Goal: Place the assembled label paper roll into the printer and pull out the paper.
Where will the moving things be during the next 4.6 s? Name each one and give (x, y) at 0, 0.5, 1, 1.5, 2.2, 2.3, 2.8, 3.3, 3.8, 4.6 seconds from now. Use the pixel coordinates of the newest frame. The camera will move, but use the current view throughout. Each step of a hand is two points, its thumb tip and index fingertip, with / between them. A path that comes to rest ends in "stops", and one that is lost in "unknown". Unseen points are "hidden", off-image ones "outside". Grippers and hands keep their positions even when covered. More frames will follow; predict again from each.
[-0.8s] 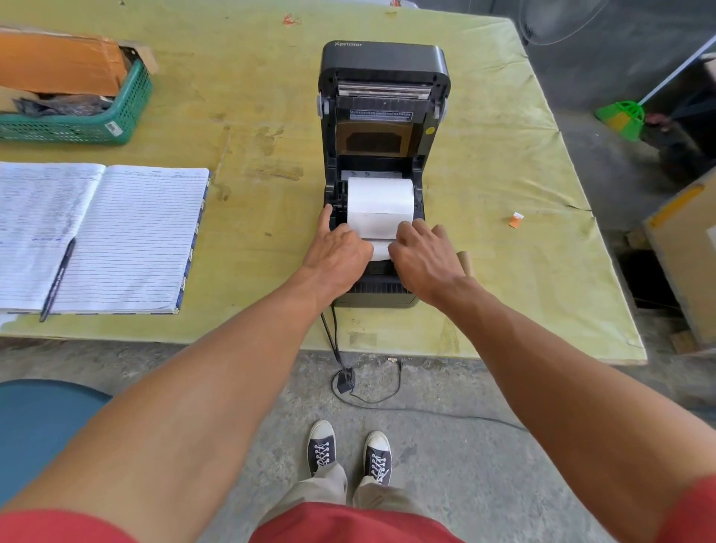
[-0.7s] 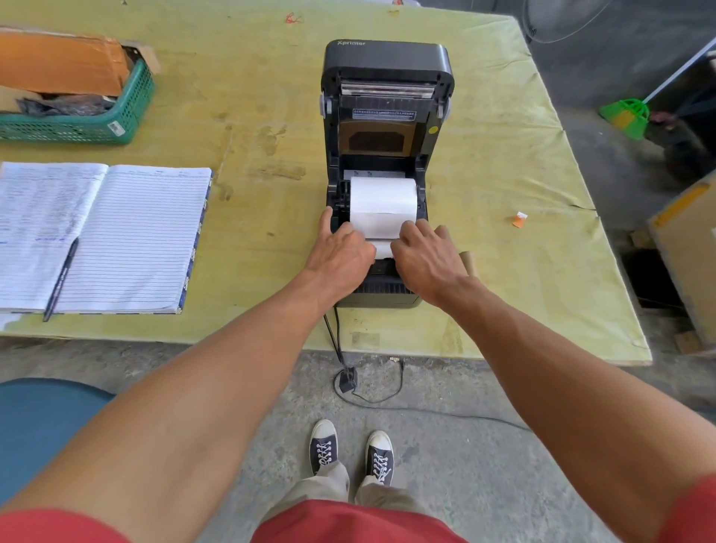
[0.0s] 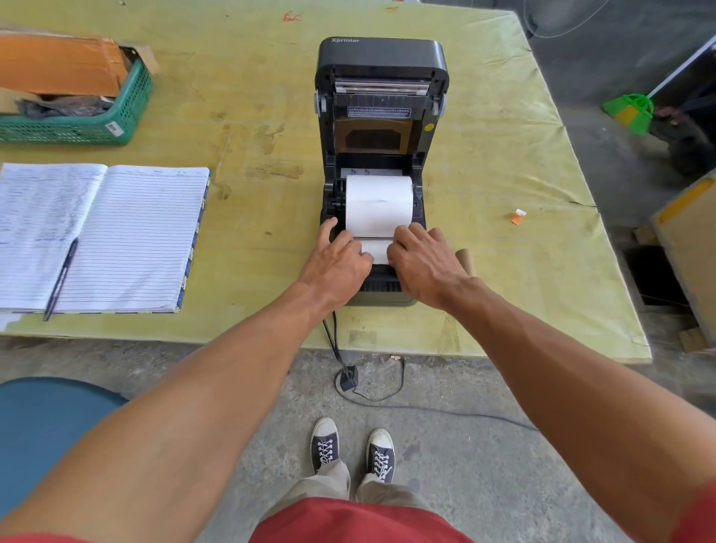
white label paper roll: (378, 209) (375, 217) (375, 221) (376, 221) (377, 224) (377, 225) (377, 226) (377, 225) (378, 226) (378, 232)
left hand: (346, 261)/(349, 269) (329, 283)/(342, 290) (337, 301)/(345, 301) (351, 320)/(337, 312) (331, 297)/(365, 264) (329, 300)/(364, 266) (326, 292)/(365, 272) (339, 284)/(340, 297) (322, 291)/(333, 302) (315, 100)/(320, 98)
right hand: (402, 261)/(401, 260) (398, 282)/(398, 279) (388, 317)/(394, 292) (408, 313)/(401, 275) (396, 319)/(389, 280) (393, 324)/(388, 283) (413, 277)/(397, 269) (400, 289)/(401, 279) (394, 291)/(399, 271) (424, 131)/(421, 151)

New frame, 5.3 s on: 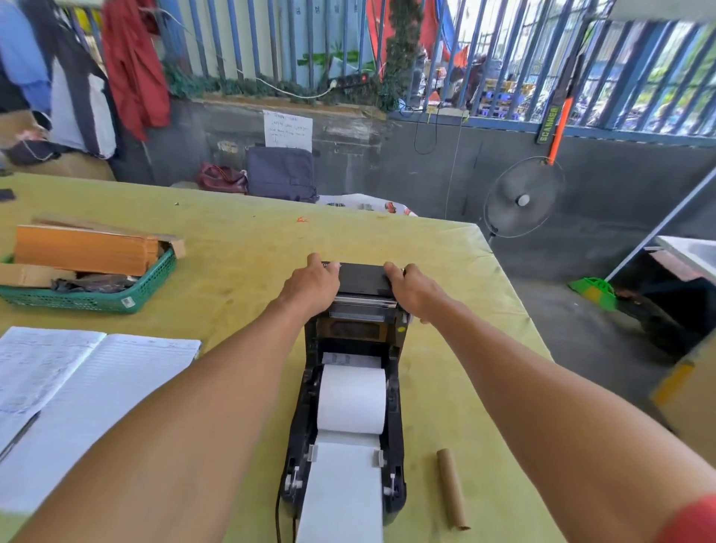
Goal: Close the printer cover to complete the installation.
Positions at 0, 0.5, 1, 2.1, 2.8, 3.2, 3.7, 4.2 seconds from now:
black label printer with hinged cover: (354, 365) (353, 372) (351, 411) (349, 421) stops
left hand: (332, 260)/(317, 264) (324, 280)/(303, 292) (313, 396)/(302, 416) (295, 463)/(283, 486) (296, 463)/(273, 491) (296, 465)/(287, 484) (300, 470)/(276, 467) (299, 468)/(275, 465)
right hand: (389, 262)/(402, 278) (394, 283)/(404, 300) (399, 400)/(415, 395) (403, 466)/(417, 512) (403, 466)/(411, 509) (405, 466)/(411, 501) (403, 466)/(403, 496) (405, 466)/(409, 507)

